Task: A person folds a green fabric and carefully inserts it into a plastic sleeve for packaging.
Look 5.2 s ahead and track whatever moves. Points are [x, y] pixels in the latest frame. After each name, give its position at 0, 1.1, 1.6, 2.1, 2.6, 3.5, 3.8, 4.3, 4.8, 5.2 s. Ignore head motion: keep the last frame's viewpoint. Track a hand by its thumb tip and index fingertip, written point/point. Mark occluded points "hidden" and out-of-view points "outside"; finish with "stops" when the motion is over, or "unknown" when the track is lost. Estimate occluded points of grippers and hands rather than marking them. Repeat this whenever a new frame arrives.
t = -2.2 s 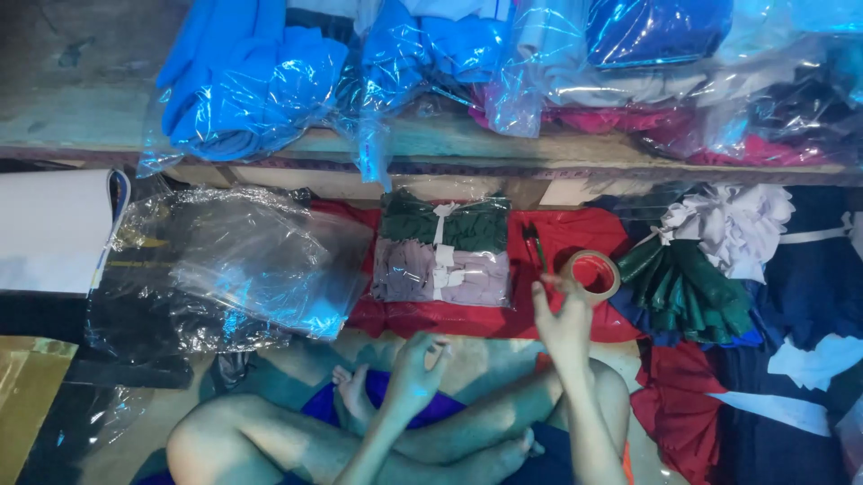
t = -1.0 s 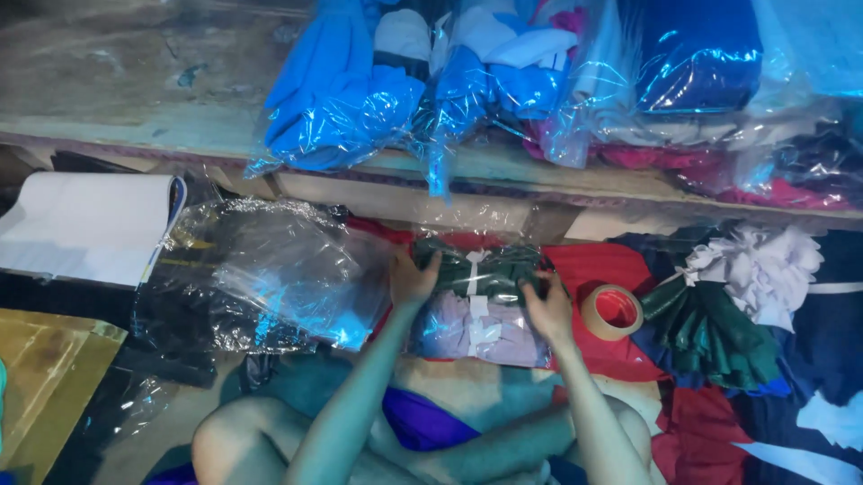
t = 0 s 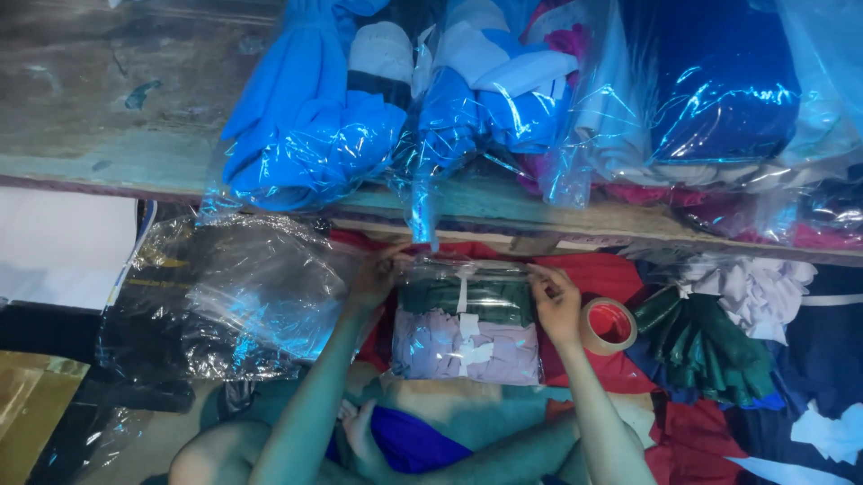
left hand: [407, 257]/[414, 248] [403, 287]/[414, 279] [408, 293]/[407, 289] [393, 262]/[397, 262] [394, 266]/[401, 267] [404, 310]/[408, 296] [410, 286]/[408, 283] [485, 303]/[484, 264] [485, 364]/[474, 296] [477, 337]/[465, 277]
right hand: [529, 277]/[528, 268] [520, 295]/[522, 279] [537, 308]/[534, 306] [541, 298]/[540, 291] [542, 276]/[541, 273] [539, 321]/[533, 303] [512, 307]/[509, 287] [513, 317]/[510, 289] [498, 345]/[510, 304] [480, 319]/[500, 284]

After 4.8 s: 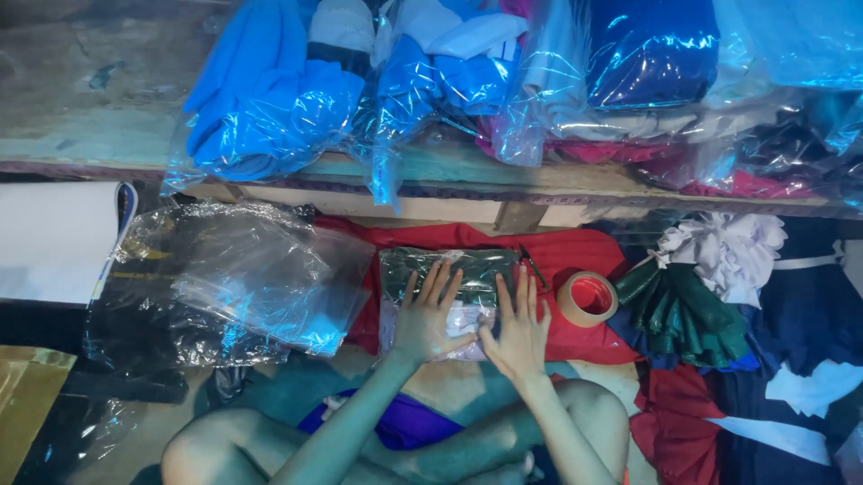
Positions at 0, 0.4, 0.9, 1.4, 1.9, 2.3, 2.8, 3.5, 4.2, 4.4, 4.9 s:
clear plastic sleeve with green and lilac fabric: [449, 302] [442, 288] [444, 288] [443, 268] stops
strip of clear tape: hidden hidden hidden hidden hidden hidden [463, 304] [449, 306] [477, 269] [478, 274] [476, 293]
left hand: [475, 337]/[461, 270] [466, 311]/[452, 252] [474, 326]/[455, 260] [472, 308]/[452, 242] [475, 324]/[453, 249] [472, 319]/[452, 251] [464, 314]/[447, 250] [443, 303]/[451, 250] [469, 313]/[472, 260] stops
right hand: [486, 318]/[497, 276] [468, 294]/[487, 258] [486, 306]/[504, 268] [481, 281]/[501, 249] [485, 291]/[502, 254] [484, 294]/[502, 260] [462, 312]/[465, 307] [445, 310]/[444, 312] [484, 272]/[483, 270] [488, 278]/[487, 278] [483, 291]/[483, 291]

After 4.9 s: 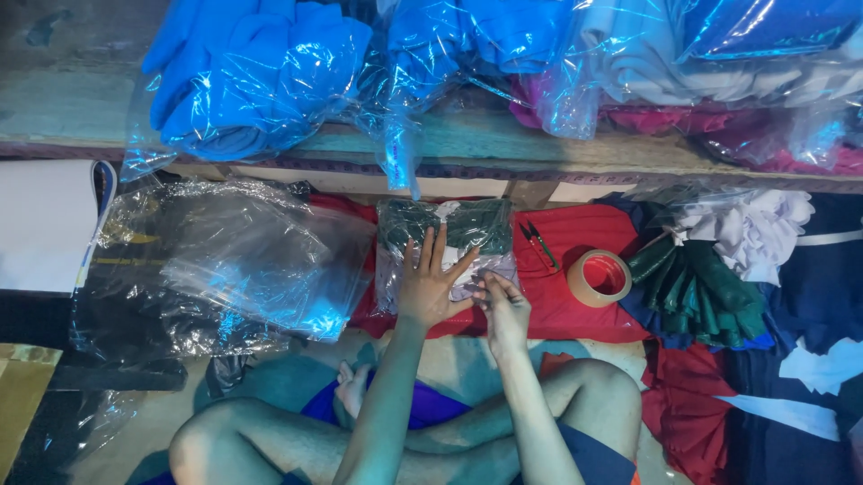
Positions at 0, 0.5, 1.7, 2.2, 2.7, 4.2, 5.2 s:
strip of clear tape: [481, 278] [486, 270] [488, 276] [494, 274] [468, 303] [449, 307] [464, 282]
left hand: [473, 296]/[480, 248] [472, 296]/[479, 246] [472, 300]/[480, 246] [472, 296]/[478, 247] [465, 296]/[478, 245] [474, 290]/[476, 241] [439, 275]/[387, 227]
right hand: [488, 275]/[489, 275] [492, 268]/[493, 271] [485, 272]/[486, 288] [494, 291]/[496, 277] [477, 313]/[471, 301] [447, 314]/[455, 307] [479, 282]/[476, 275]

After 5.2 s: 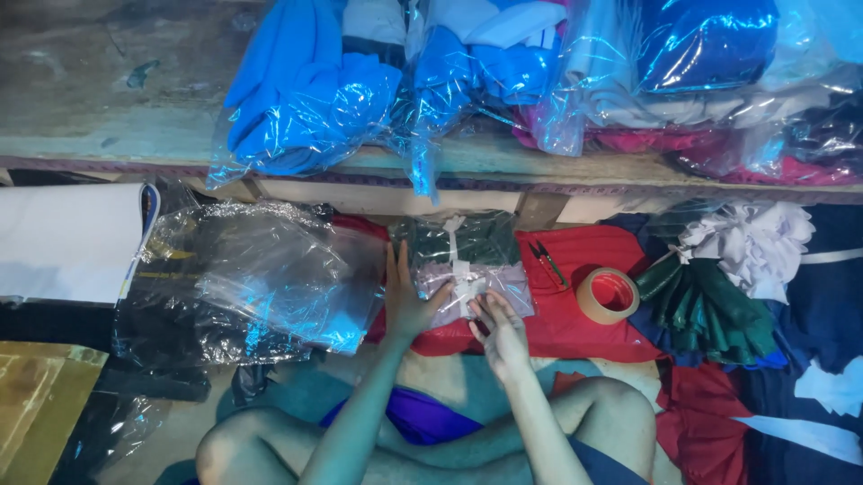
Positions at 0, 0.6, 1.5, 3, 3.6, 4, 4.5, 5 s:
clear plastic sleeve with green and lilac fabric: [461, 267] [472, 268] [469, 266] [463, 265] [459, 269] [468, 277] [491, 295] [491, 295]
strip of clear tape: [479, 296] [500, 285] [495, 285] [475, 298] [497, 295] [507, 287] [525, 272] [662, 203]
left hand: [454, 289]/[405, 243] [441, 287]/[423, 253] [449, 307]/[447, 289] [442, 303]/[456, 288] [439, 304]/[450, 287] [436, 304]/[398, 267] [531, 278]/[534, 269] [666, 216]/[661, 206]
right hand: [493, 296]/[490, 290] [505, 297]/[503, 290] [496, 296]/[499, 289] [469, 298]/[485, 310] [496, 302]/[505, 296] [507, 304]/[528, 279] [558, 271]/[560, 254] [565, 279]/[567, 268]

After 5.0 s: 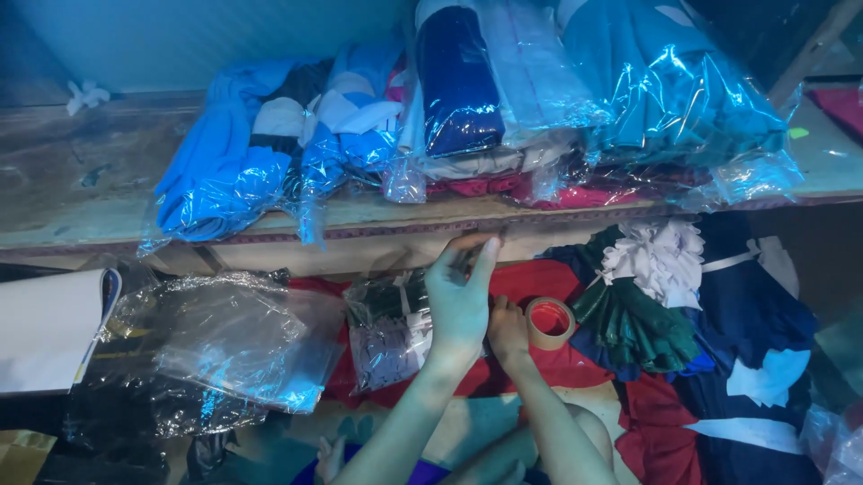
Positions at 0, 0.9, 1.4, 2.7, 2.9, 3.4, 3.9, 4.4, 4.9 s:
small black thread snips: hidden [531, 291] [547, 284] [560, 290] [567, 288] [555, 293] [477, 344] [462, 379] [465, 381]
strip of clear tape: [496, 236] [500, 241] [499, 238] [518, 232] [519, 225] [528, 266] [435, 340] [427, 383] [430, 392]
left hand: [499, 245]/[497, 238] [491, 234]/[487, 229] [488, 228]/[480, 219] [503, 232]/[496, 238] [502, 224]/[496, 236] [458, 340]/[456, 335] [426, 347]/[429, 341] [428, 395]/[427, 371] [425, 394]/[426, 384]
right hand: [497, 312]/[499, 303] [514, 258]/[512, 257] [521, 266]/[525, 270] [532, 264]/[540, 293] [537, 265]/[548, 295] [532, 284]/[534, 287] [452, 341]/[445, 335] [438, 391]/[436, 393] [439, 384]/[439, 382]

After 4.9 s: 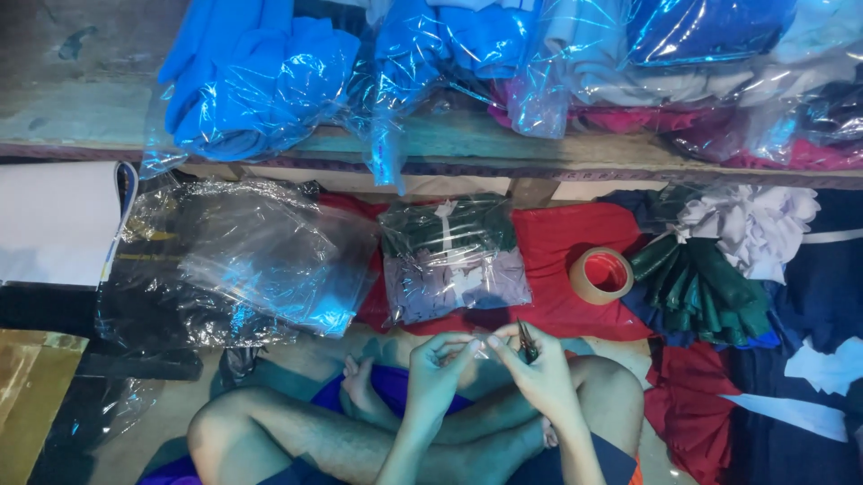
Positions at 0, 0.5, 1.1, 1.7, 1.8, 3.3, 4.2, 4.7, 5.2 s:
small black thread snips: [526, 344] [496, 335] [485, 340] [494, 328] [494, 328] [484, 327] [512, 330] [483, 330] [482, 327]
strip of clear tape: [480, 348] [461, 307] [458, 297] [475, 306] [475, 306] [469, 295] [483, 308] [461, 292] [465, 297]
left hand: [473, 348]/[474, 337] [450, 322]/[449, 308] [451, 315]/[447, 300] [473, 327]/[468, 310] [472, 327]/[467, 311] [465, 313]/[468, 303] [473, 331]/[475, 311] [454, 315]/[448, 292] [465, 321]/[456, 298]
right hand: [494, 342]/[492, 338] [499, 347]/[479, 365] [483, 347]/[477, 325] [491, 338]/[477, 350] [492, 338]/[478, 350] [484, 340]/[470, 342] [491, 328]/[484, 332] [498, 339]/[472, 331] [484, 339]/[475, 359]

